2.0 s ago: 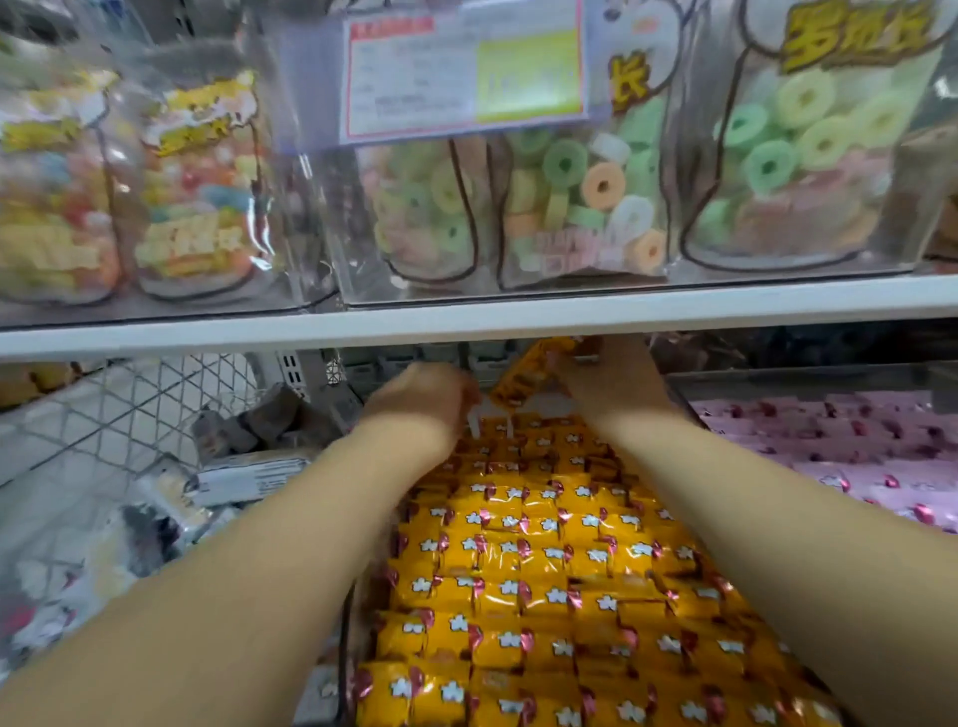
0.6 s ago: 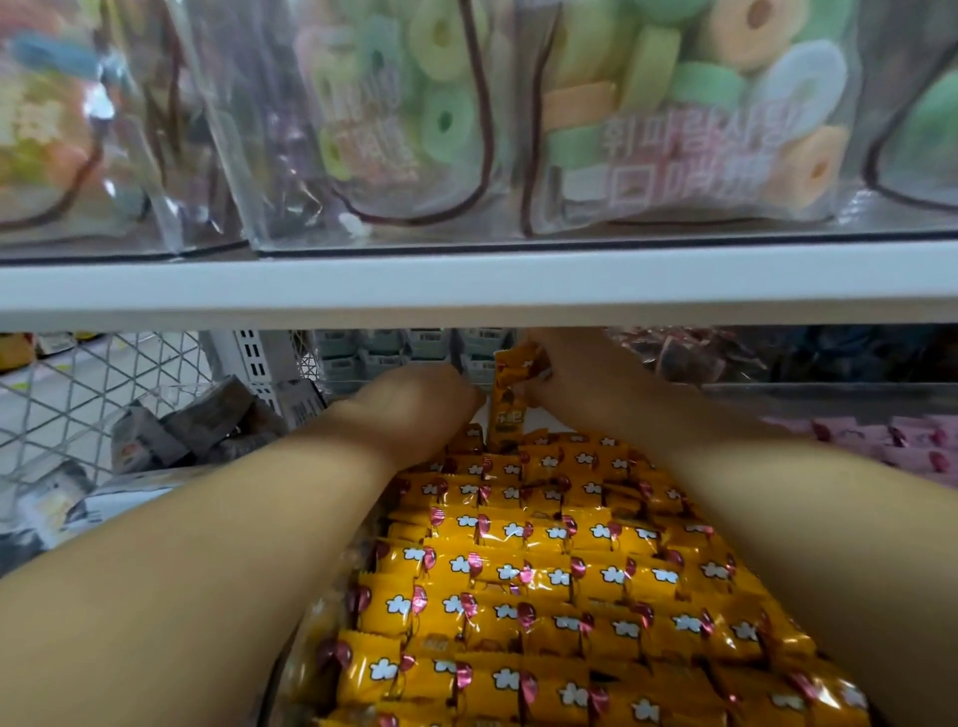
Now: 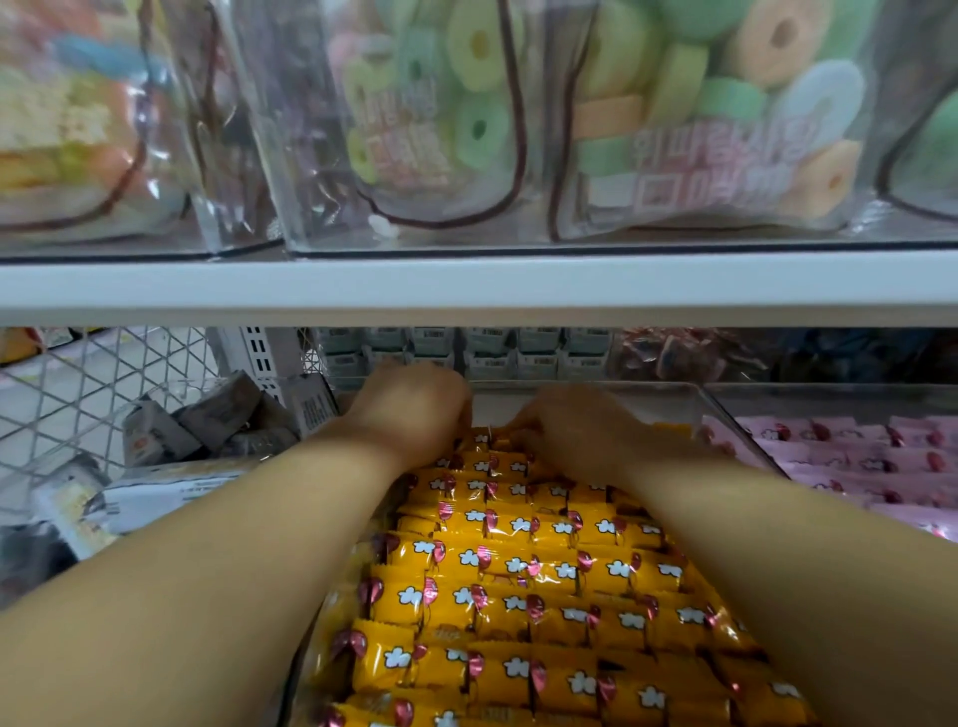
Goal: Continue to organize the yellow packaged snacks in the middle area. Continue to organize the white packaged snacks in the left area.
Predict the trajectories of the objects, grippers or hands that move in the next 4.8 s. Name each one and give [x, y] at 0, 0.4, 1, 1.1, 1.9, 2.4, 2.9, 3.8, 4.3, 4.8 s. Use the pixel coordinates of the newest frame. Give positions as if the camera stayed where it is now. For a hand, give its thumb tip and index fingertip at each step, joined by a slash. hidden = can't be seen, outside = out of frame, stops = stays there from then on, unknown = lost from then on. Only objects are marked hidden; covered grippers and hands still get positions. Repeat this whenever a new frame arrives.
white snack packet: hidden hidden [163, 619] [163, 619] [163, 619] [163, 619] [163, 619] [163, 619] [155, 552] outside
left hand: [454, 410]/[468, 419] [519, 441]/[534, 407] [551, 479]/[548, 437] [550, 466]/[548, 427] [657, 530]/[599, 470] [720, 556]/[650, 472] [861, 702]/[758, 552] [74, 612]/[163, 543] [126, 577]/[182, 467] outside
right hand: [503, 426]/[490, 423] [584, 405]/[554, 401] [602, 454]/[565, 441] [617, 448]/[571, 407] [747, 475]/[680, 454] [744, 468]/[681, 440] [847, 494]/[767, 456] [162, 595]/[131, 555] [137, 557]/[131, 515] outside

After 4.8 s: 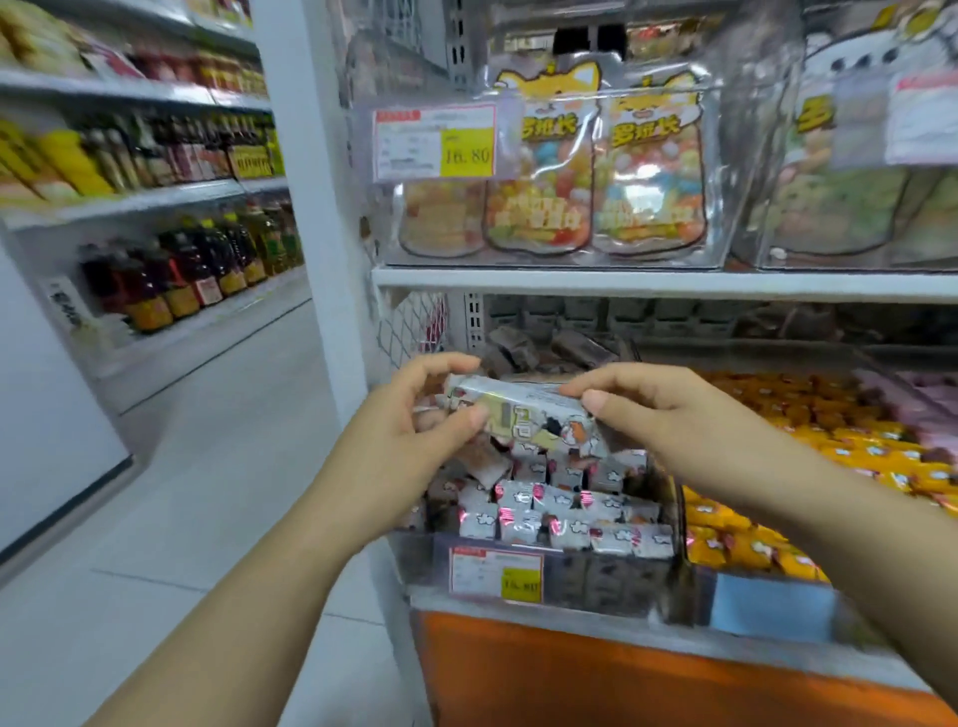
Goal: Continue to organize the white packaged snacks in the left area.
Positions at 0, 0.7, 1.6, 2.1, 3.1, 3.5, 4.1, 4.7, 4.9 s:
white snack packet: [524, 415] [502, 425] [542, 483] [529, 530] hidden hidden hidden hidden hidden
white snack packet: hidden [446, 446] [446, 446] [446, 446] [446, 449] [446, 452] [454, 440] [463, 425] [454, 448]
left hand: [486, 408]/[487, 361] [447, 488]/[444, 448] [481, 501]/[484, 510] [499, 506]/[502, 498] [402, 480]/[428, 460] [418, 476]/[438, 452] [428, 463]/[415, 401] [398, 476]/[412, 462] [425, 538]/[452, 550]
right hand: [574, 388]/[550, 394] [506, 407]/[516, 371] [531, 461]/[531, 419] [530, 516]/[527, 521] [494, 471]/[464, 438] [451, 474]/[454, 419] [529, 394]/[509, 400] [499, 394]/[520, 370] [477, 419]/[491, 390]

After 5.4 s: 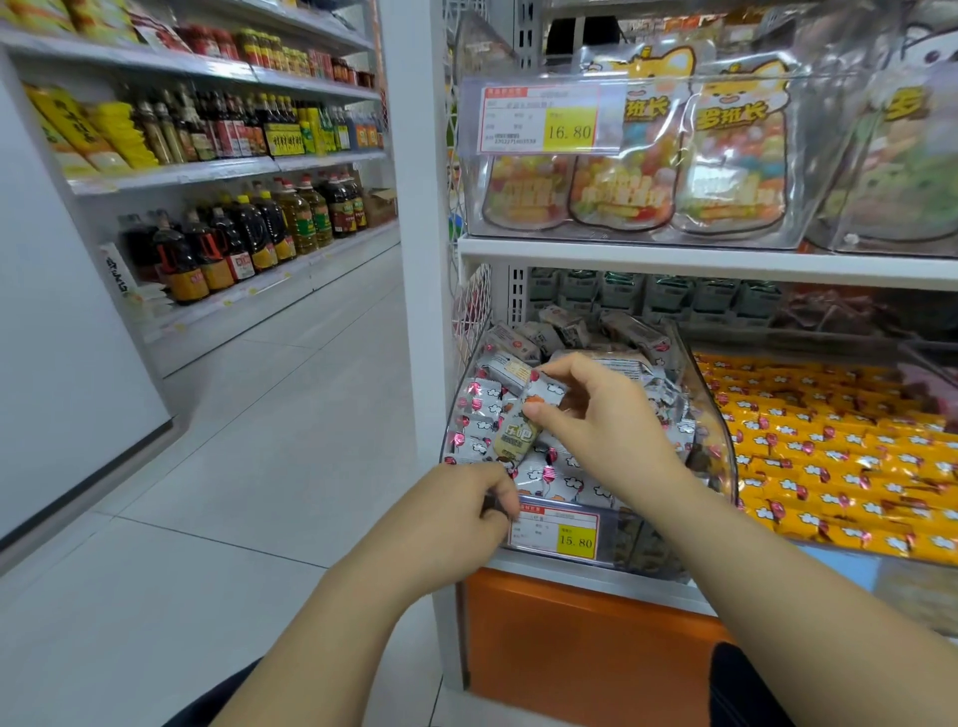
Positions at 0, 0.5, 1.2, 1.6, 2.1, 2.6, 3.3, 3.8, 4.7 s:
white snack packet: [527, 418] [510, 424] [496, 467] [495, 473] hidden hidden hidden hidden hidden
white snack packet: [636, 401] [636, 401] [636, 401] [636, 401] [636, 401] [656, 390] [696, 373] [673, 377] [667, 429]
left hand: [497, 504]/[523, 513] [493, 496]/[521, 508] [457, 465]/[499, 445] [464, 479]/[506, 440] [474, 464]/[503, 432] [591, 402]/[610, 379] [603, 392]/[604, 352] [604, 378]/[584, 340] [645, 448]/[637, 416]
right hand: [521, 399]/[533, 373] [499, 399]/[500, 367] [490, 461]/[484, 442] [511, 463]/[486, 464] [581, 437]/[556, 423] [658, 401]/[665, 370] [687, 387]/[688, 370] [649, 442]/[651, 413] [672, 438]/[656, 442]

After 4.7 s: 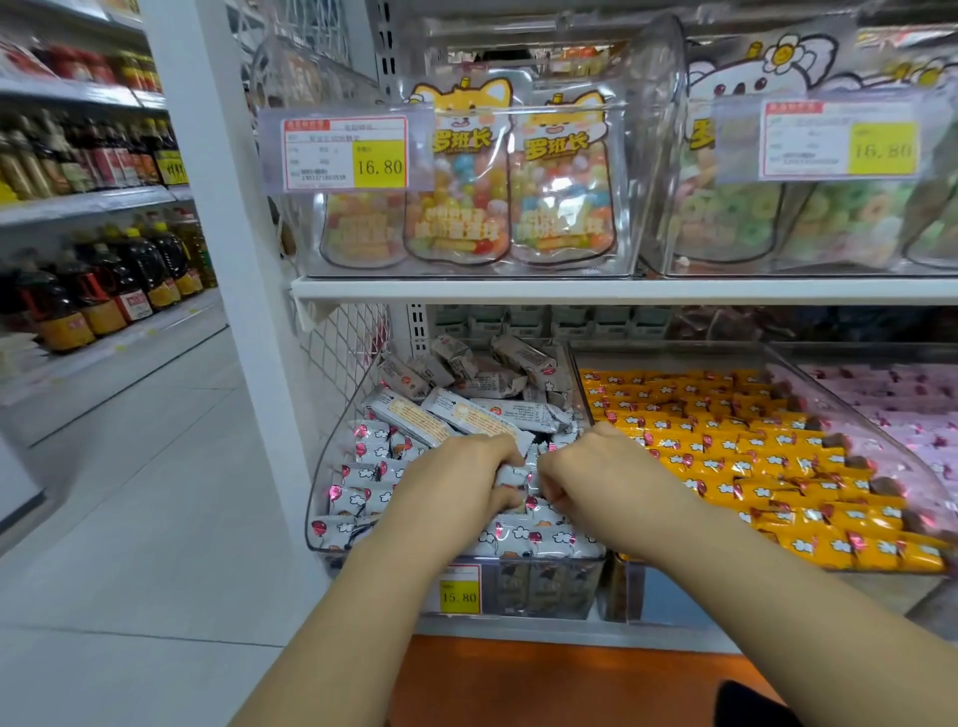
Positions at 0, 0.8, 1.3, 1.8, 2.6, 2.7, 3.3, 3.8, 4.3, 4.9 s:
white snack packet: [476, 420] [476, 420] [502, 431] [553, 373] [551, 421] [564, 426] [565, 461] [561, 471] hidden hidden
left hand: [528, 483]/[521, 449] [537, 510]/[518, 481] [476, 437]/[503, 392] [543, 386]/[553, 339] [551, 422]/[541, 383] [563, 438]/[553, 392] [528, 462]/[531, 458] [544, 459]/[552, 453] [581, 486]/[573, 494] [576, 487]/[578, 502]
right hand: [553, 470]/[540, 476] [548, 480]/[529, 484] [573, 433]/[568, 432] [576, 408]/[574, 364] [563, 418]/[561, 356] [560, 418]/[549, 354] [553, 444]/[536, 429] [559, 449]/[539, 448] [576, 451]/[574, 403] [575, 446]/[575, 399]

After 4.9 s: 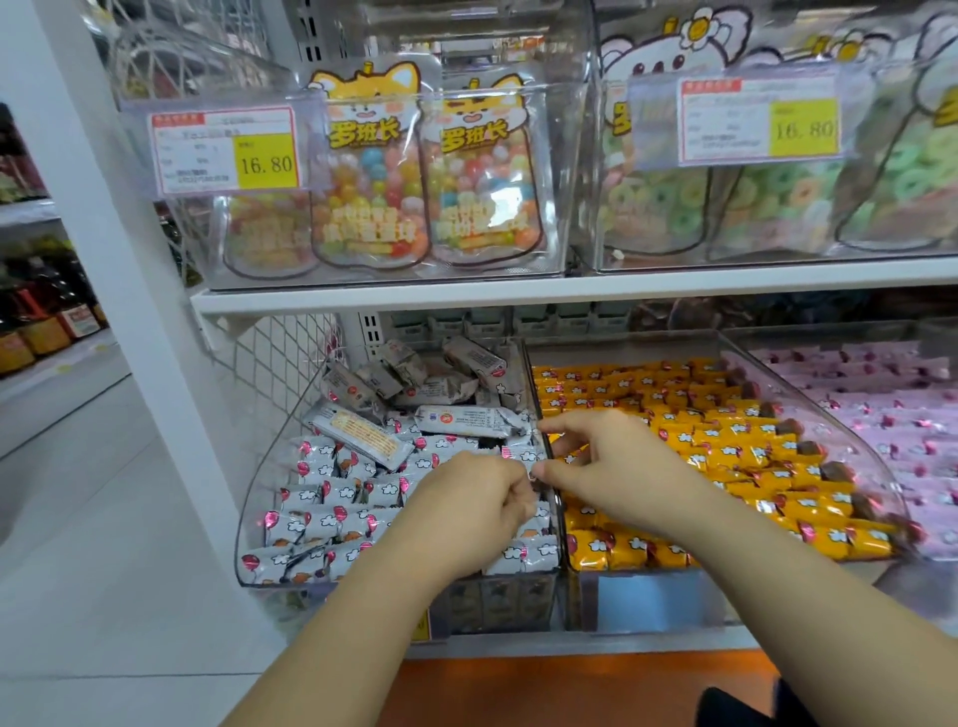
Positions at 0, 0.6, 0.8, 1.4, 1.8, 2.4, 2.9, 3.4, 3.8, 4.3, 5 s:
white snack packet: [464, 421] [464, 421] [464, 421] [455, 419] [468, 405] [398, 410] [306, 426] [358, 461] [383, 494] hidden hidden
white snack packet: [359, 435] [359, 435] [359, 435] [359, 435] [359, 435] [359, 435] [359, 435] [359, 435] [359, 435] [359, 435] [329, 430]
left hand: [528, 495]/[529, 511] [533, 508]/[539, 466] [537, 505]/[543, 466] [375, 471]/[388, 446] [387, 477]/[411, 447] [315, 453]/[326, 411] [315, 415]/[296, 369] [361, 462]/[362, 424] [374, 478]/[353, 502] [352, 485]/[352, 504] [349, 488]/[354, 486]
right hand: [523, 453]/[523, 402] [524, 454]/[523, 405] [525, 454]/[524, 408] [484, 425]/[477, 388] [477, 386]/[482, 357] [439, 388]/[439, 387] [378, 471]/[371, 444] [401, 485]/[400, 477] [405, 482]/[394, 465] [437, 490]/[388, 475] [366, 442]/[366, 409]

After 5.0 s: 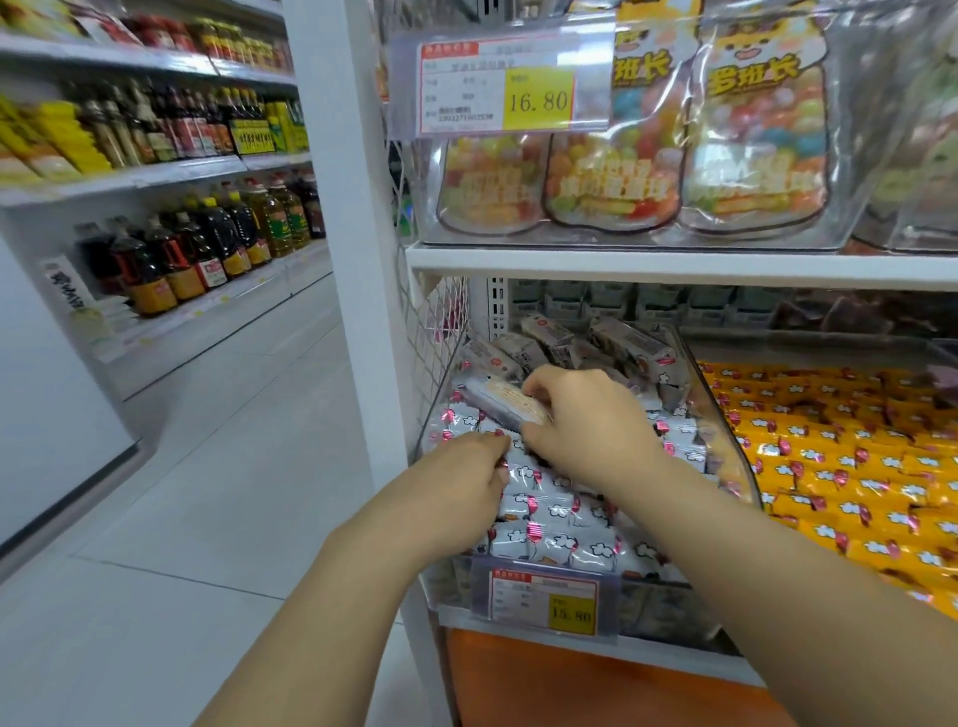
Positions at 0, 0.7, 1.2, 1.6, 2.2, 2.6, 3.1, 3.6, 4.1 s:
white snack packet: [504, 402] [586, 384] [647, 372] [597, 386] [556, 429] [557, 433] hidden hidden hidden
left hand: [508, 463]/[506, 461] [582, 396]/[546, 335] [506, 408]/[517, 373] [493, 421]/[510, 431] [500, 429]/[518, 428] [517, 417]/[534, 410] [565, 460]/[560, 421] [575, 459]/[570, 423] [571, 451]/[565, 413]
right hand: [523, 418]/[521, 384] [595, 382]/[579, 362] [623, 346]/[637, 327] [577, 370]/[592, 331] [531, 454]/[524, 408] [568, 435]/[541, 441] [585, 444]/[592, 445] [596, 444]/[591, 444] [641, 366]/[660, 326]

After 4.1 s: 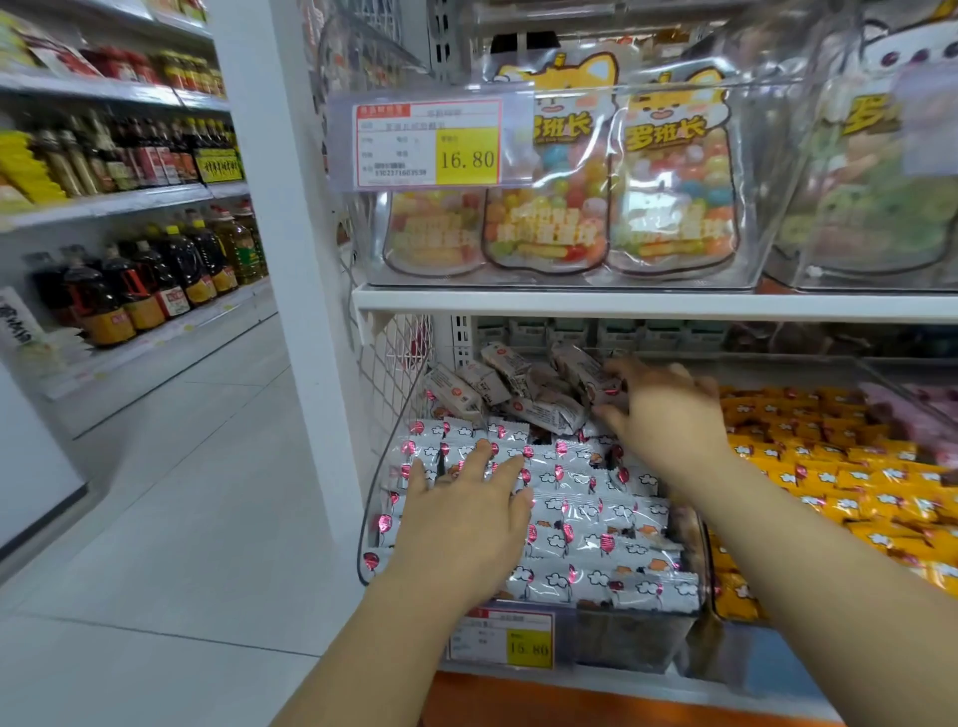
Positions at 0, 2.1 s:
white snack packet: [587, 373] [444, 439]
left hand: [528, 481]/[523, 442] [446, 524]/[452, 491]
right hand: [594, 393]/[611, 353] [419, 422]/[423, 394]

